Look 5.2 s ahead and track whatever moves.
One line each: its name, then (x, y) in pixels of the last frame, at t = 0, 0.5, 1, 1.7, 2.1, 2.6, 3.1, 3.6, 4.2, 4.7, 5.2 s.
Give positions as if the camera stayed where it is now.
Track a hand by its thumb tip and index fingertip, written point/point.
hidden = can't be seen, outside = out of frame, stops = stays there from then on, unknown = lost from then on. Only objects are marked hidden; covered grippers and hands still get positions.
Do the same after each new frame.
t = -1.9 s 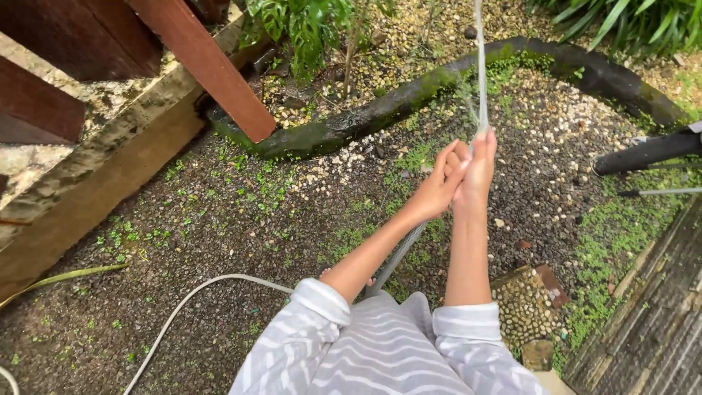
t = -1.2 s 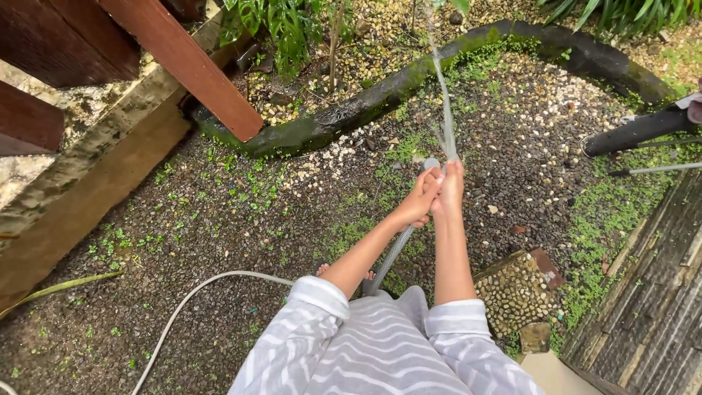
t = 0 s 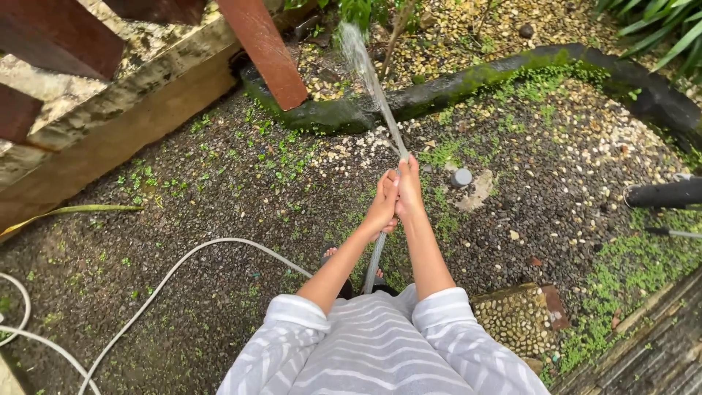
grey garden hose: (376, 255) (376, 244) (373, 245) (370, 243) (377, 249) (370, 259) (396, 266) (431, 293) (408, 333) (335, 373) outside
left hand: (398, 181)/(389, 174) (412, 153)/(405, 136) (429, 137)/(420, 102) (398, 146)/(387, 120) (398, 171)/(390, 155) (408, 190)/(403, 177) (472, 191)/(468, 162) (509, 222)/(499, 195) (426, 256)/(411, 243) (316, 312)/(315, 304) (367, 336)/(365, 318)
right hand: (403, 160)/(404, 151) (429, 121)/(430, 108) (452, 94)/(455, 72) (407, 106)/(406, 85) (406, 141)/(407, 129) (422, 167)/(425, 158) (496, 166)/(505, 145) (527, 193)/(531, 174) (422, 230)/(422, 218) (332, 278)/(335, 269) (380, 307)/(386, 295)

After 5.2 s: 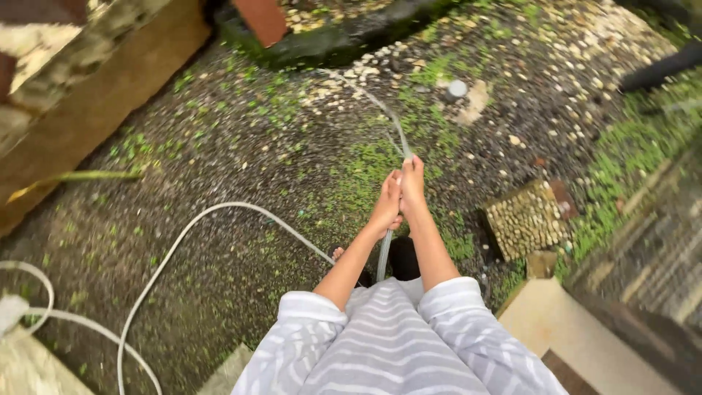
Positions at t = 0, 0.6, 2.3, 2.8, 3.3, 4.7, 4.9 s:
grey garden hose: (384, 252) (455, 206) outside outside outside outside outside
left hand: (400, 178)/(394, 175) (510, 101)/(491, 80) outside outside outside outside outside
right hand: (407, 159)/(410, 155) (519, 65)/(520, 44) outside unknown

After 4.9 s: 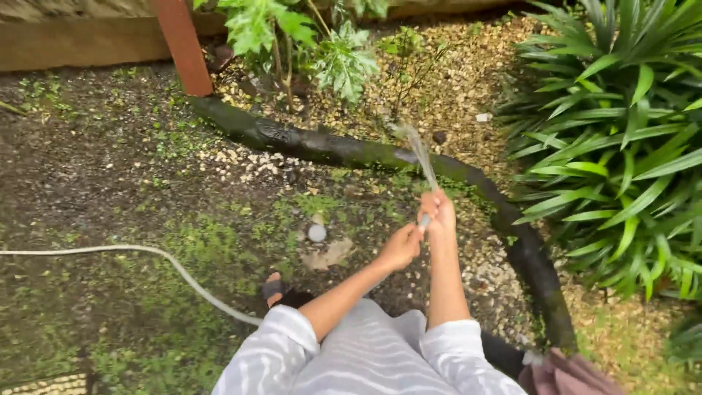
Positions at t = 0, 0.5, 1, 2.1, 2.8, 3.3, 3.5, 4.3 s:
grey garden hose: (423, 223) (404, 260) (408, 250) (394, 253) (385, 262) (368, 260) (373, 242) (378, 201)
left hand: (419, 225)/(422, 239) (457, 196)/(445, 192) (471, 195)/(455, 186) (442, 181)/(447, 166) (423, 188)/(427, 171) (397, 172)/(400, 152) (412, 144)/(415, 118) (433, 90)/(438, 59)
right hand: (433, 186)/(434, 192) (473, 147)/(473, 164) (459, 171)/(451, 180) (436, 198)/(437, 194) (427, 177)/(428, 170) (403, 152)/(404, 139) (414, 119)/(414, 101) (440, 58)/(441, 37)

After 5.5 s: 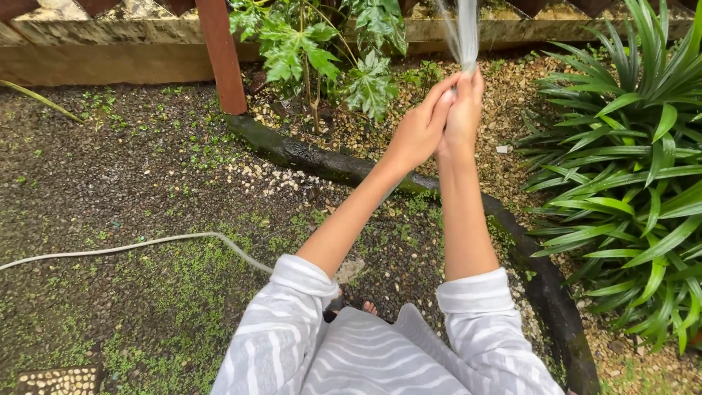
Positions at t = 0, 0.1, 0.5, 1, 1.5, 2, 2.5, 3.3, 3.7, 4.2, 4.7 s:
grey garden hose: (388, 195) (389, 198) (376, 224) (364, 253) (369, 229) (367, 263) (371, 268) (338, 280) (347, 239) (357, 131) (358, 129)
left hand: (451, 97)/(462, 73) (448, 105)/(458, 83) (423, 138)/(432, 119) (392, 162)/(398, 141) (408, 131)/(415, 107) (397, 186)/(400, 174) (400, 201)/(405, 193) (345, 201)/(349, 188) (365, 134)/(367, 116) outside outside
right hand: (467, 74)/(468, 61) (462, 84)/(465, 71) (428, 121)/(433, 110) (397, 145)/(399, 133) (415, 112)/(418, 97) (404, 159)/(404, 145) (406, 168)/(407, 153) (357, 151)/(360, 133) (380, 87)/(385, 68) outside outside

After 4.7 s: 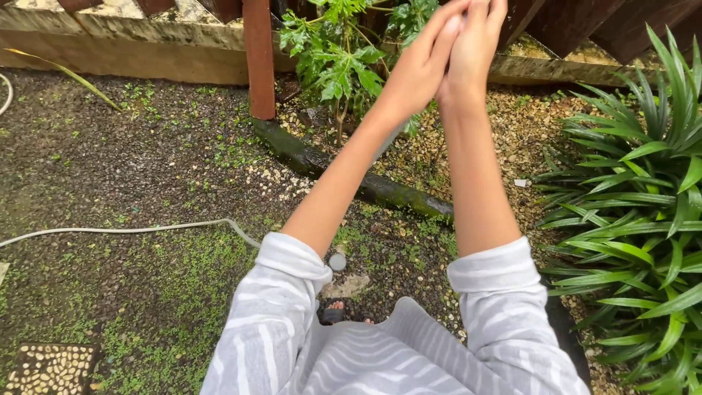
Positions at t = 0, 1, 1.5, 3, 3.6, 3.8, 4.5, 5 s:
grey garden hose: (389, 140) (416, 273) (430, 310) (451, 346) (519, 293) (455, 314) (435, 256) (435, 239)
left hand: (456, 24)/outside (491, 214)/(502, 205) (526, 281)/(537, 278) (533, 318)/(535, 312) (531, 294)/(530, 287) (523, 279)/(523, 272) (494, 214)/(496, 211) (500, 207)/(504, 210)
right hand: outside (511, 200)/(522, 194) (542, 278)/(552, 278) (546, 310)/(547, 306) (534, 285)/(533, 281) (526, 267)/(525, 264) (495, 215)/(496, 214) (513, 208)/(518, 207)

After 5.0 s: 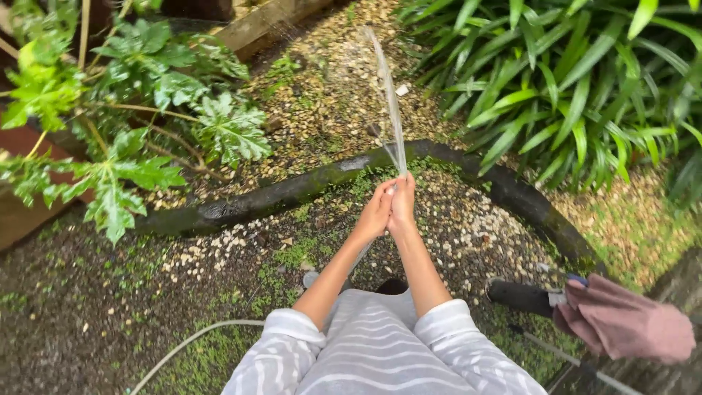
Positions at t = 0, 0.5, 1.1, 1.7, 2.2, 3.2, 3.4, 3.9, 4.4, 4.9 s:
grey garden hose: (360, 256) (417, 234) (584, 180) (485, 257) (476, 263) (488, 271) (491, 272) (488, 278) stops
left hand: (391, 189)/(396, 183) (479, 161)/(488, 152) outside (554, 164)/(557, 146) (537, 179)/(541, 164) (569, 205)/(580, 192) (572, 211)/(585, 198) (568, 217)/(580, 207) (572, 223)/(584, 212) (561, 222)/(573, 209)
right hand: (403, 173)/(407, 164) (489, 152)/(494, 142) outside (550, 144)/(549, 134) (542, 161)/(544, 153) (583, 189)/(588, 182) (591, 196)/(595, 187) (587, 204)/(593, 196) (596, 210)/(606, 197) (586, 208)/(592, 200)

